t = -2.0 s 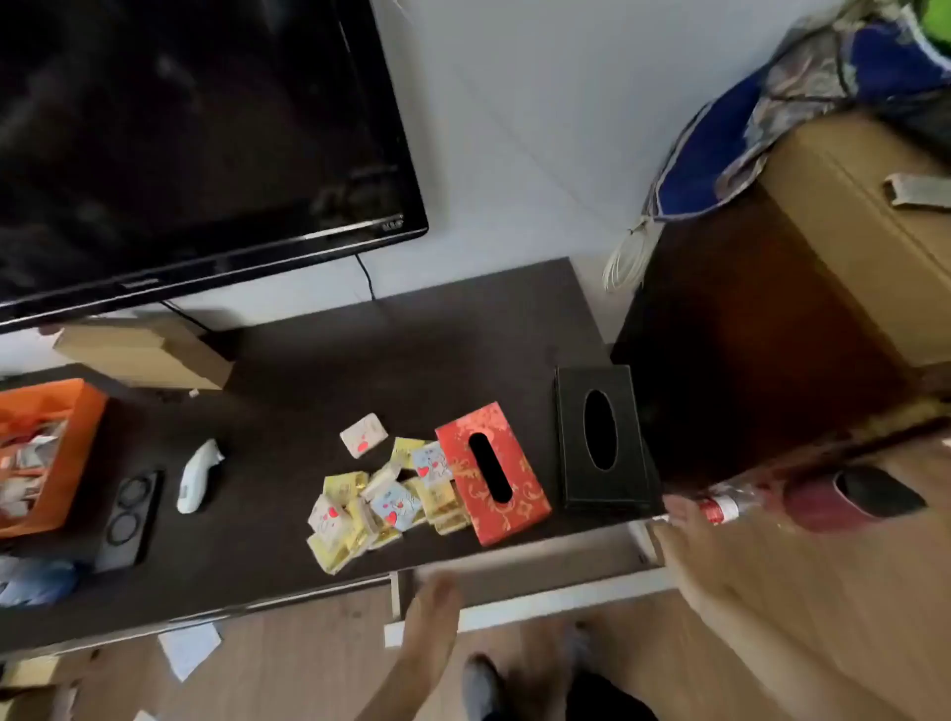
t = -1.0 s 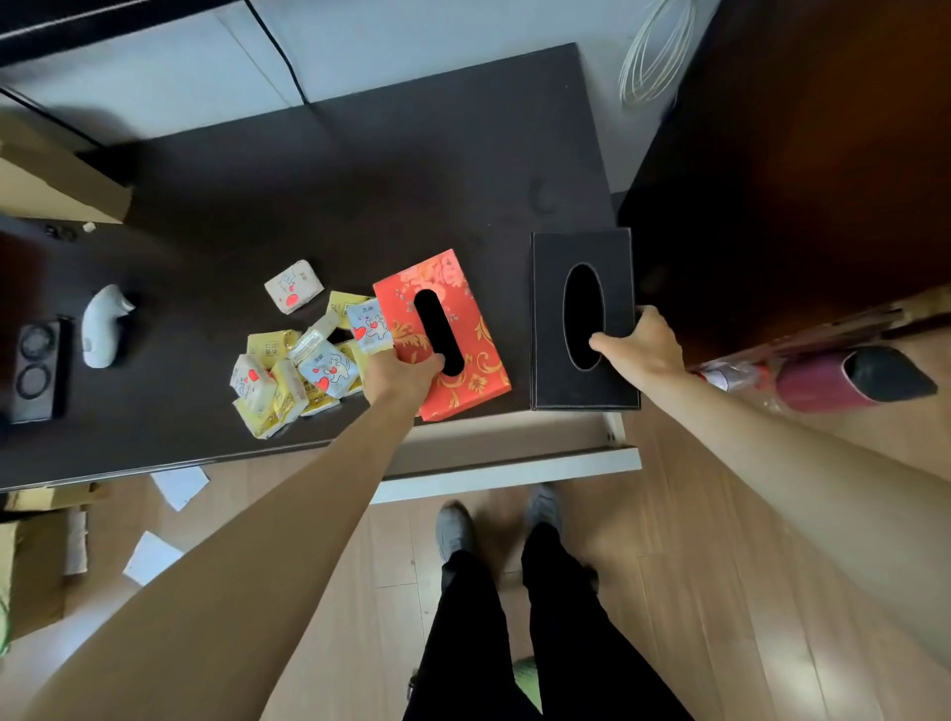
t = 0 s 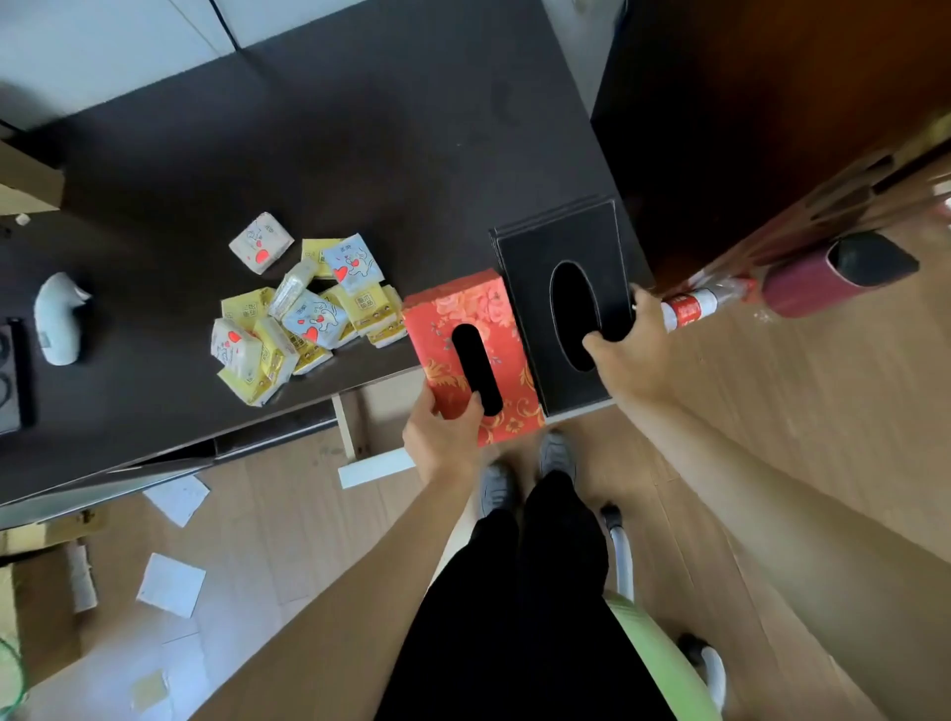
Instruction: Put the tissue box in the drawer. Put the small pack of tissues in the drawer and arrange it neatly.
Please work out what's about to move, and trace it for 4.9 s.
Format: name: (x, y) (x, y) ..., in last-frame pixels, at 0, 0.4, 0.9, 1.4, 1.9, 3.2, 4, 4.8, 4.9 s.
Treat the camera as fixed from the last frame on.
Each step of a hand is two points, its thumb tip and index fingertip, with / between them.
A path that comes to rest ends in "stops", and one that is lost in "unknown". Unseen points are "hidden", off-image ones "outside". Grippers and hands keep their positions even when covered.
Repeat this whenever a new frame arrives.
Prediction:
red floral tissue box: (474, 364) (503, 462) (477, 483) (476, 481) (477, 481) (521, 482) stops
black leather tissue box: (572, 312) (597, 414) (561, 441) (561, 440) (602, 428) (594, 427) stops
yellow tissue pack: (275, 348) (275, 348) (275, 348) (275, 348) (275, 348) (275, 348) (275, 348) (327, 406) (365, 436)
yellow tissue pack: (366, 305) (366, 305) (366, 305) (366, 305) (366, 305) (366, 305) (373, 313) (437, 422) (445, 429)
pink cartoon tissue pack: (235, 346) (235, 346) (235, 346) (235, 346) (235, 346) (235, 346) (216, 344) (203, 347) (203, 347)
left hand: (477, 391)/(458, 390) (502, 485)/(481, 481) (477, 502)/(464, 506) (467, 471)/(431, 454) (467, 474)/(406, 430) (369, 423)/(373, 407) (228, 359)/(191, 324) (341, 430)/(311, 366) (378, 461)/(355, 399)
right hand: (592, 339)/(613, 297) (615, 435)/(631, 396) (579, 459)/(587, 432) (562, 409)/(555, 344) (615, 403)/(587, 350) (447, 356)/(428, 342) (366, 340)/(384, 305) (426, 437)/(428, 397) (432, 448)/(434, 412)

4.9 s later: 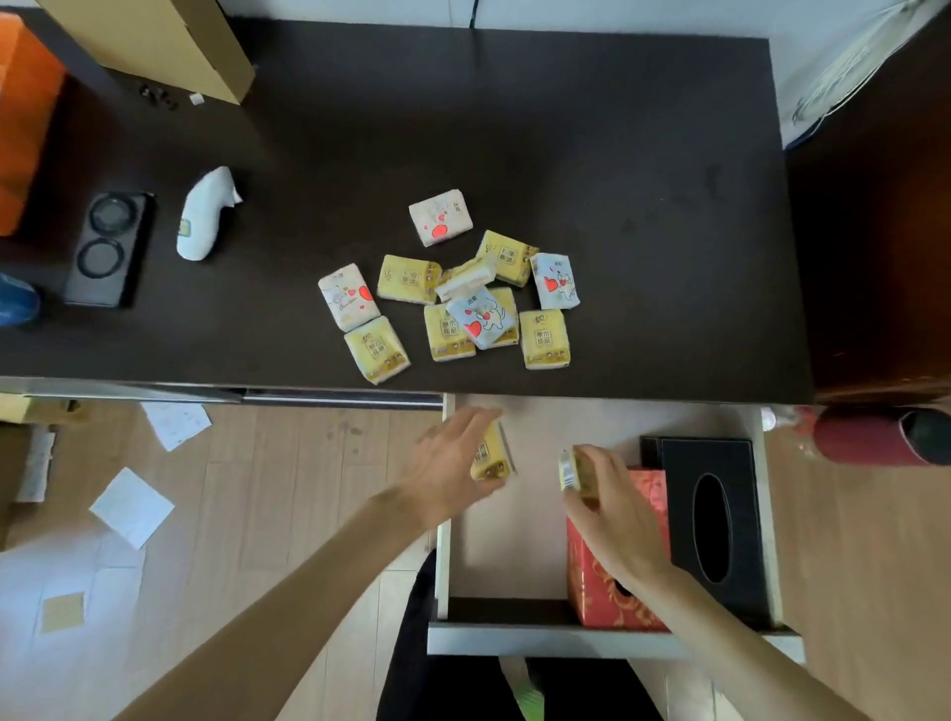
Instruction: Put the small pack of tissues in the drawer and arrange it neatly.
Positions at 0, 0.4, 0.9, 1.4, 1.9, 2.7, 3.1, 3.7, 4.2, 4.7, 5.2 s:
yellow tissue pack: (492, 450) (499, 469) (496, 445) (505, 439) (506, 441) (507, 469) (507, 469) (507, 469) (510, 467) stops
yellow tissue pack: (576, 473) (548, 440) (541, 438) (536, 445) (538, 451) (544, 488) (544, 488) (544, 488) (542, 475) (538, 459) (539, 474)
yellow tissue pack: (449, 332) (449, 332) (449, 332) (449, 332) (449, 332) (458, 337) (457, 360) (498, 498) (491, 490) (501, 475) (501, 480)
yellow tissue pack: (544, 339) (544, 339) (544, 339) (544, 339) (544, 339) (546, 345) (553, 368) (539, 512) (540, 496) (543, 489) (545, 506)
left hand: (503, 483)/(500, 409) (505, 491)/(503, 438) (497, 467)/(497, 424) (509, 469)/(506, 418) (511, 471)/(506, 414) (465, 376)/(458, 346) (467, 397)/(460, 379) (508, 543)/(495, 503) (494, 509)/(513, 447) (505, 496)/(509, 453) (508, 504)/(511, 460)
right hand: (560, 488)/(569, 451) (535, 472)/(546, 422) (542, 461)/(538, 411) (545, 462)/(539, 433) (546, 468)/(534, 431) (551, 386)/(544, 356) (550, 398)/(556, 381) (533, 545)/(544, 513) (532, 515)/(546, 461) (541, 490)/(541, 448) (546, 488)/(557, 489)

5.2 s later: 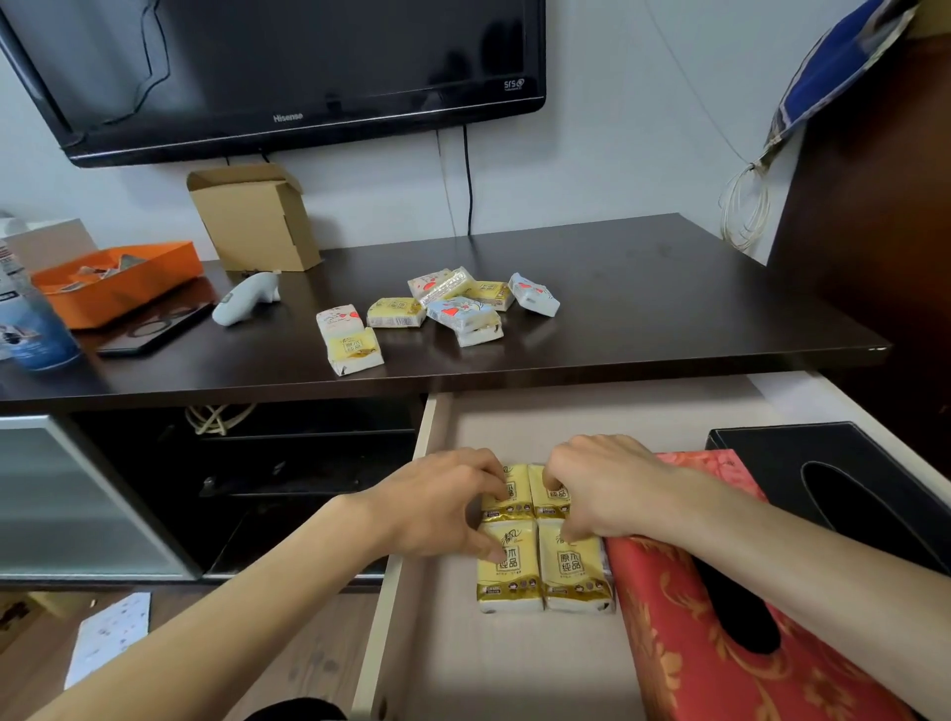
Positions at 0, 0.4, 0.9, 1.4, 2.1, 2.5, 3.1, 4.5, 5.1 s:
yellow tissue pack: (548, 489) (556, 489) (556, 489) (556, 489) (556, 489) (556, 489) (556, 489) (560, 504) (565, 504)
yellow tissue pack: (354, 351) (354, 351) (383, 349) (439, 353) (450, 382) (508, 650) (509, 672) stops
yellow tissue pack: (480, 332) (480, 332) (514, 327) (546, 323) (558, 360) (600, 645) (599, 675) (601, 667) (601, 667)
left hand: (510, 552)/(512, 495) (479, 435)/(469, 414) (393, 352)/(380, 348) (454, 368)/(440, 351) (459, 414)/(444, 376) outside/(512, 620) (523, 707)/(537, 650) (517, 543)/(519, 507) (475, 445)/(479, 444)
right hand: (570, 531)/(579, 502) (526, 454)/(529, 433) (451, 333)/(492, 300) (541, 333)/(561, 305) (539, 384)/(554, 354) outside/(585, 624) (586, 664)/(606, 669) (552, 485)/(555, 491) (529, 377)/(519, 376)

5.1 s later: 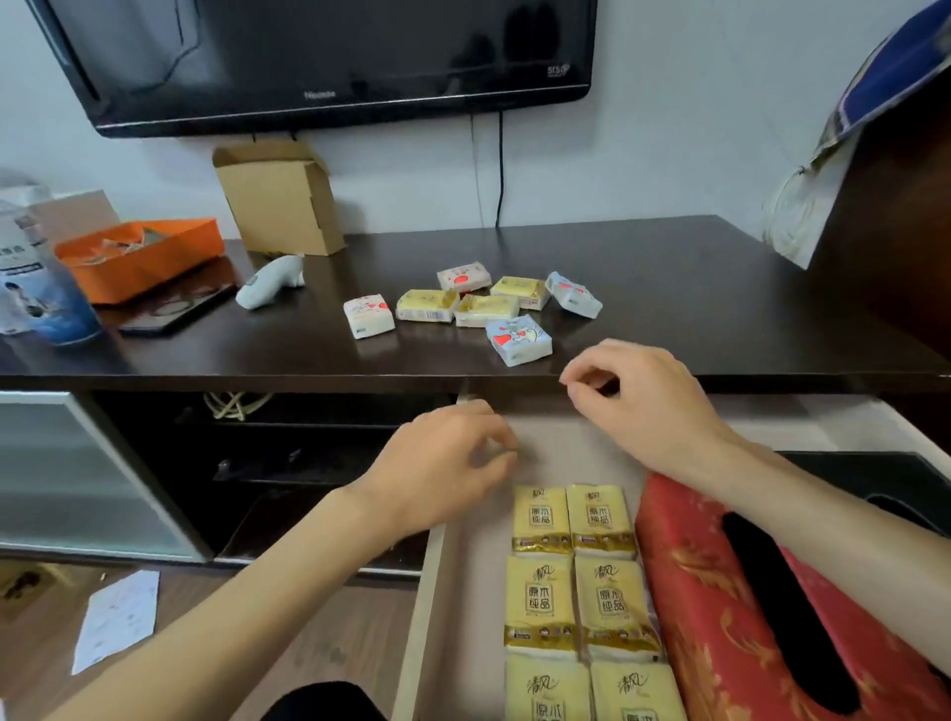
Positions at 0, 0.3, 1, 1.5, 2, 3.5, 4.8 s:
yellow tissue pack: (426, 305) (432, 301) (452, 306) (576, 341) (600, 349) (541, 501) (541, 494)
yellow tissue pack: (486, 309) (480, 308) (516, 289) (661, 334) (670, 337) (602, 504) (601, 497)
left hand: (515, 455)/(517, 453) (436, 326)/(438, 307) (458, 317)/(440, 282) (576, 366)/(591, 291) (610, 377)/(604, 300) (551, 495)/(554, 428) (396, 330)/(375, 279)
right hand: (574, 386)/(563, 384) (502, 302)/(492, 299) (516, 305)/(513, 253) (711, 325)/(655, 285) (678, 368)/(671, 309) (597, 488)/(582, 455) (437, 288)/(452, 245)

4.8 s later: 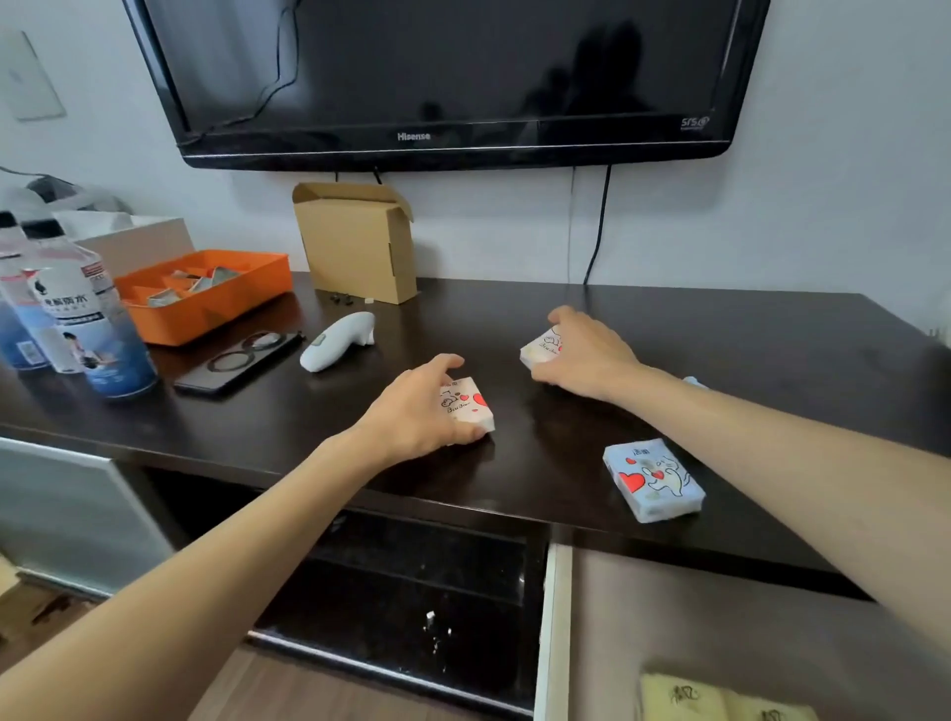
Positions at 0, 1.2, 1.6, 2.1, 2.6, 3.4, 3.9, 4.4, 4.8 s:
pink cartoon tissue pack: (465, 404) outside outside outside stops
pink cartoon tissue pack: (544, 348) outside outside outside stops
blue cartoon tissue pack: (652, 479) (652, 479) (652, 479) (652, 479) (661, 471) hidden hidden hidden outside
blue cartoon tissue pack: (728, 418) (728, 418) (728, 418) (728, 418) (710, 408) hidden hidden hidden outside
left hand: (483, 431)/(461, 359) outside outside outside (691, 514)/(661, 446) unknown
right hand: (531, 375)/(551, 320) outside outside outside (712, 438)/(700, 382) unknown

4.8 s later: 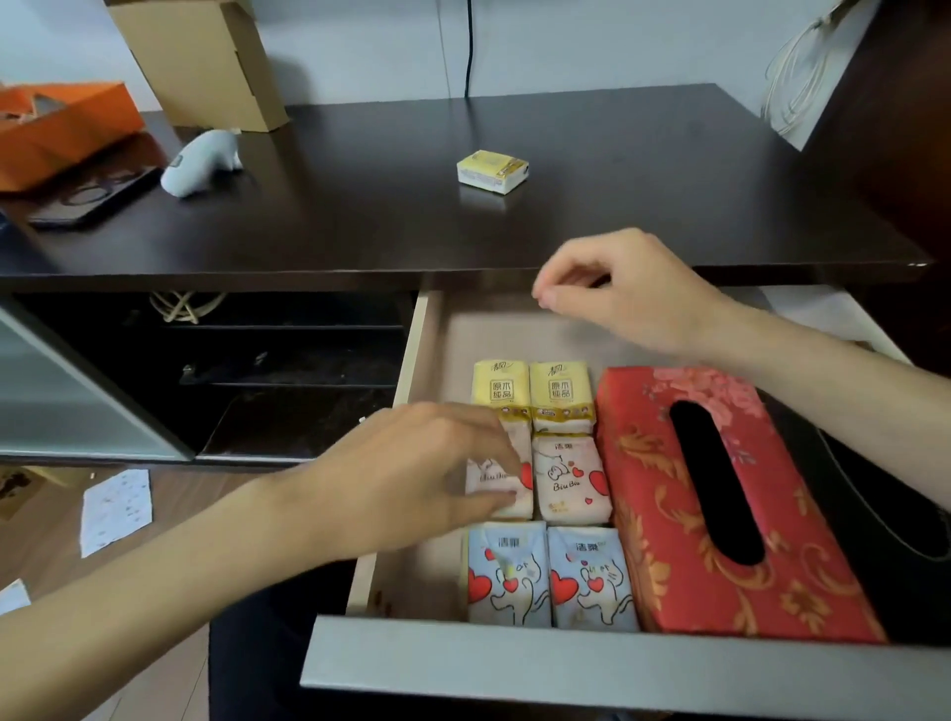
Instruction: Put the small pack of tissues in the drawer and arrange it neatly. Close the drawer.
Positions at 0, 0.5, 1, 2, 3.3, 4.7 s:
drawer with silver front edge: (654, 468) (654, 468) (654, 468) (654, 468) (654, 468) (651, 408)
yellow tissue pack: (492, 171) (482, 166) (520, 198) (543, 233) (561, 392) (585, 359)
left hand: (519, 495)/(530, 467) (494, 365)/(496, 343) (498, 402)/(500, 366) (500, 396)/(495, 363) (501, 398)/(497, 358) (540, 536)/(507, 487)
right hand: (547, 297)/(538, 301) (482, 186)/(497, 153) (532, 224)/(537, 203) (554, 255)/(531, 198) (552, 391)/(539, 379) (766, 557)/(814, 473)

